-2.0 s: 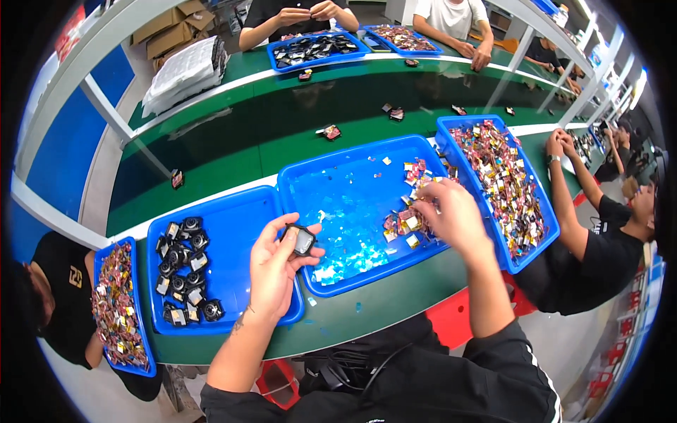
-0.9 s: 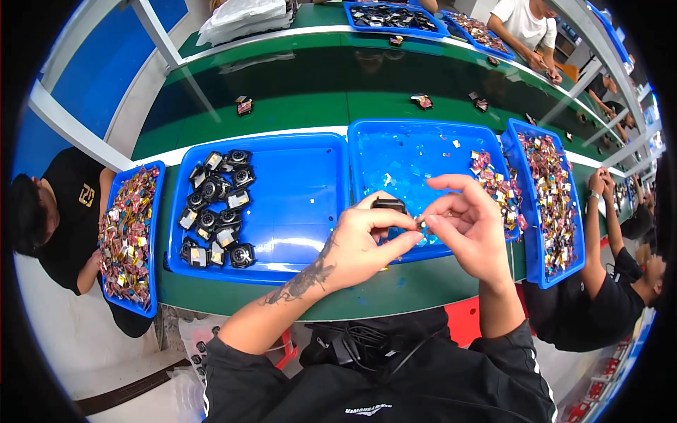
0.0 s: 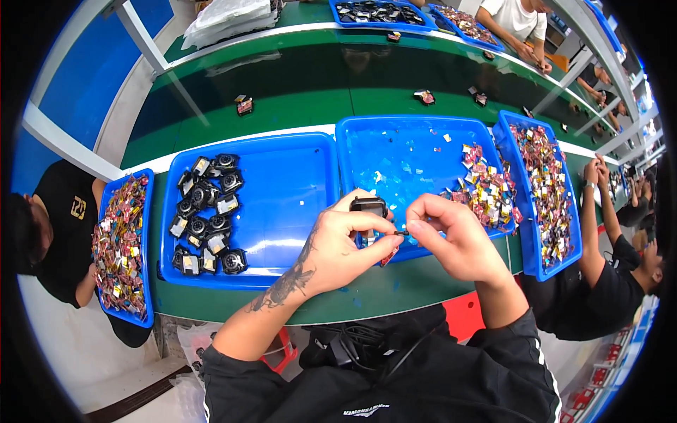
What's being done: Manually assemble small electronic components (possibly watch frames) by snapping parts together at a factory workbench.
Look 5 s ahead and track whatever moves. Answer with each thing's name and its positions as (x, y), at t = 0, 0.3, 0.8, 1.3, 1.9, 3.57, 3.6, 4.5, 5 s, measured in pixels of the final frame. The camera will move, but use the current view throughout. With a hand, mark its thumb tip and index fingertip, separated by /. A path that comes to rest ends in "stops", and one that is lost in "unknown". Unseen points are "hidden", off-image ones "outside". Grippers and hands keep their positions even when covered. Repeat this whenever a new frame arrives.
black watch case: (368, 207) (355, 189) (332, 181) (343, 186) (370, 193) (389, 195) (386, 196) (384, 215) (380, 209)
pink circuit board with battery: (389, 252) (382, 230) hidden hidden hidden hidden hidden hidden hidden
pink circuit board with battery: hidden hidden hidden (477, 189) (425, 225) (394, 219) (397, 219) (394, 221) (386, 214)
left hand: (393, 244)/(393, 233) (376, 222)/(375, 213) (366, 202)/(363, 198) (370, 209)/(369, 204) (366, 210)/(360, 172) (372, 208)/(378, 168) (370, 208)/(377, 168) (390, 232)/(399, 221) (387, 226)/(388, 185)
right hand: (408, 226)/(408, 230) (405, 184)/(402, 176) (382, 246)/(381, 235) (472, 187)/(477, 180) (414, 210)/(411, 198) (381, 242)/(400, 215) (385, 239)/(402, 213) (408, 231)/(410, 212) (397, 222)/(413, 193)

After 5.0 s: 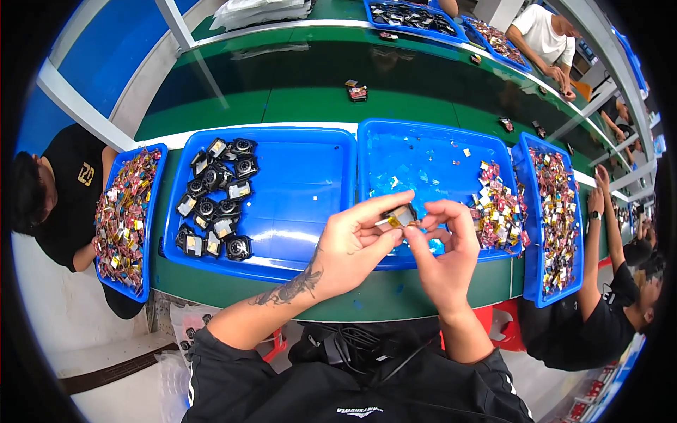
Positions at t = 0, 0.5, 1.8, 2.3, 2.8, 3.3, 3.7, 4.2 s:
black watch case: (399, 217) (375, 178) (418, 93) stops
pink circuit board with battery: (404, 222) (381, 182) (417, 91) stops
black watch case: hidden hidden (361, 168) (384, 204) (389, 212) (388, 213) (393, 218) (403, 232)
pink circuit board with battery: hidden hidden (490, 178) (419, 223) (419, 237) (415, 230) (414, 230) hidden
left hand: (398, 233)/(404, 192) (368, 217)/(361, 169) (372, 174)/(374, 144) (410, 231)/(408, 226) (408, 242)/(411, 230) (410, 239)/(409, 229) (409, 237)/(411, 235) (388, 233)/(406, 195)
right hand: (408, 230)/(428, 203) (419, 170)/(423, 142) (502, 190)/(502, 190) (432, 231)/(430, 207) (423, 234)/(427, 221) (418, 226)/(426, 226) (419, 230)/(411, 212) (411, 244)/(410, 235)

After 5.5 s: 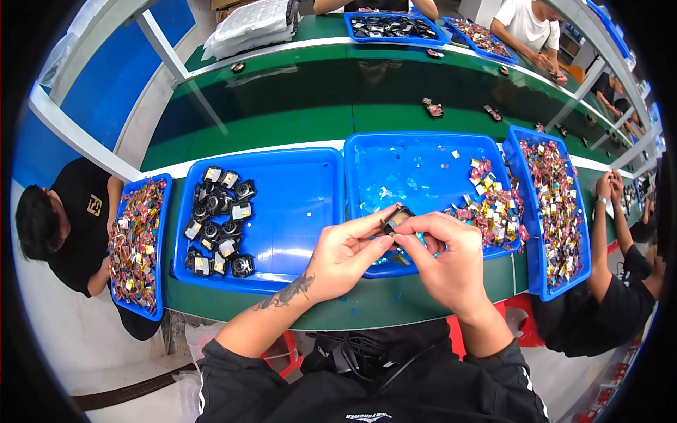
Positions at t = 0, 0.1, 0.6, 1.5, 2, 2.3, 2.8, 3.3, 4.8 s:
black watch case: (397, 221) (397, 221) (399, 228) (395, 230) (393, 238) (398, 250) (402, 255) (398, 232) (417, 109)
pink circuit board with battery: (400, 254) (394, 255) (390, 259) (403, 250) (412, 256) (414, 257) (407, 247) (412, 235) (415, 106)
left hand: (386, 241)/(395, 205) (386, 243)/(396, 207) (388, 243)/(398, 209) (392, 251)/(405, 233) (390, 256)/(401, 244) (388, 263)/(393, 252) (399, 256)/(404, 252) (400, 255)/(406, 237) (265, 198)/(257, 182)
right hand: (401, 236)/(405, 228) (402, 235)/(405, 228) (403, 236)/(419, 229) (410, 266)/(414, 255) (424, 252)/(422, 247) (422, 253)/(423, 244) (428, 251)/(431, 246) (413, 250)/(426, 233) (419, 102)/(429, 98)

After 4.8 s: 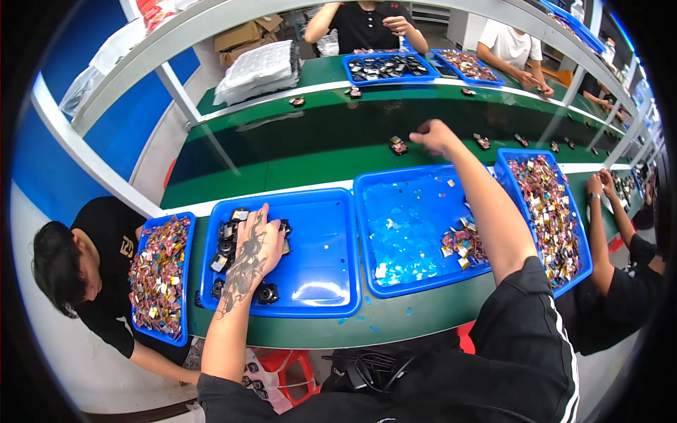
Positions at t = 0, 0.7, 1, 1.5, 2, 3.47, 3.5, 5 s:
black watch case: hidden (350, 219) (367, 231) (379, 243) (381, 249) (383, 251) (381, 254) (397, 252)
pink circuit board with battery: hidden (483, 202) (422, 251) (404, 259) (404, 258) (386, 272) (387, 272) (396, 264)
left hand: (282, 235)/(274, 221) (350, 221)/(357, 206) (386, 251)/(391, 235) (398, 264)/(399, 256) (399, 271)/(399, 260) (377, 251)/(380, 244) (381, 251)/(383, 244) (389, 272)/(396, 242)
right hand: (412, 137)/(421, 132) (487, 199)/(488, 196) (447, 236)/(447, 228) (408, 252)/(412, 249) (410, 260)/(413, 256) (413, 267)/(404, 259) (411, 270)/(403, 262) (399, 263)/(403, 258)

